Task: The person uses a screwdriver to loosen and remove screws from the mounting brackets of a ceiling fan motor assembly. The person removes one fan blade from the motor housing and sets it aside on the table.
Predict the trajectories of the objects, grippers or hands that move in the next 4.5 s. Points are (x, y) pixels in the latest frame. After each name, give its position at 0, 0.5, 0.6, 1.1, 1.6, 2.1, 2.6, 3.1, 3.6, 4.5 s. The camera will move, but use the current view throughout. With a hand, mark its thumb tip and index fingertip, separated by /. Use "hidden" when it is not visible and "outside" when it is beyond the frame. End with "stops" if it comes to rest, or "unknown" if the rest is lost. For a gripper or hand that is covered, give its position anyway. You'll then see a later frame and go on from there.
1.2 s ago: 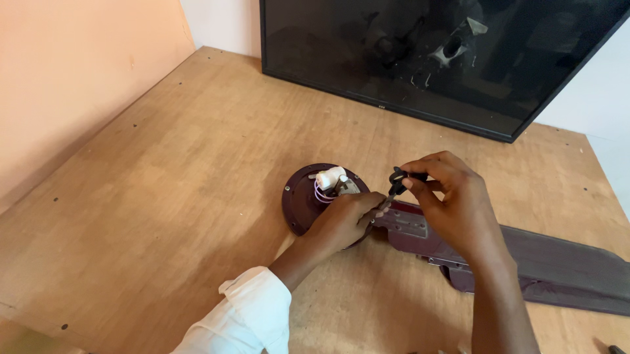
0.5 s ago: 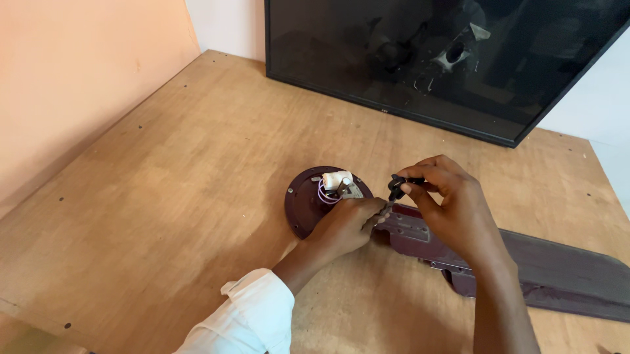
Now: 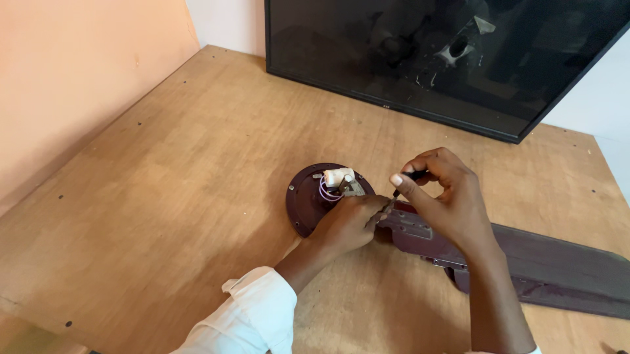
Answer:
left hand: (378, 214)/(387, 210) (371, 217)/(391, 206) (371, 218)/(394, 204) (370, 213)/(388, 203) (371, 215)/(390, 205) (371, 213)/(389, 204) (371, 216)/(393, 199) stops
right hand: (396, 179)/(406, 172) (407, 190)/(410, 185) (414, 193)/(408, 188) (418, 199)/(397, 173) (414, 168)/(419, 156) (413, 178)/(396, 175) (407, 174)/(405, 167) (412, 177)/(406, 166) (414, 180)/(410, 152) (410, 179)/(405, 169)

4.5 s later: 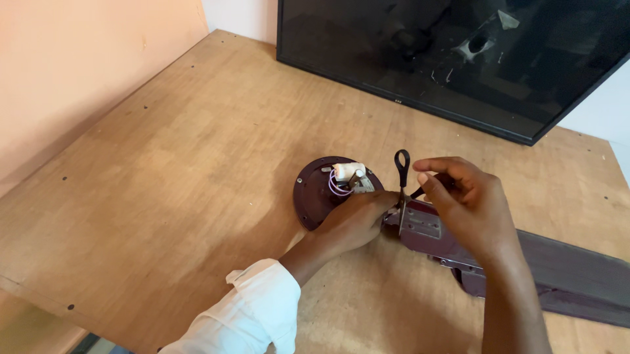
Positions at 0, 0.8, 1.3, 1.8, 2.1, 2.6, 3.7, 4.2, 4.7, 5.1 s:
black-handled scissors: (404, 195) (409, 193) (409, 193) (409, 192) (409, 192) (410, 191) (405, 194) (403, 194) (387, 269) (409, 277)
left hand: (379, 215)/(404, 197) (401, 209)/(407, 195) (385, 213)/(404, 195) (385, 214)/(403, 194) (384, 214)/(401, 199) (383, 214)/(400, 200) (378, 218)/(399, 200) (380, 217)/(400, 196) (380, 220)/(391, 209) (381, 223)/(403, 207)
right hand: (423, 178)/(418, 169) (430, 176)/(429, 155) (425, 175)/(430, 156) (417, 174)/(425, 155) (418, 174)/(426, 155) (417, 175)/(425, 155) (432, 182)/(412, 169) (423, 182)/(411, 171) (387, 194)/(381, 184) (404, 216)/(411, 216)

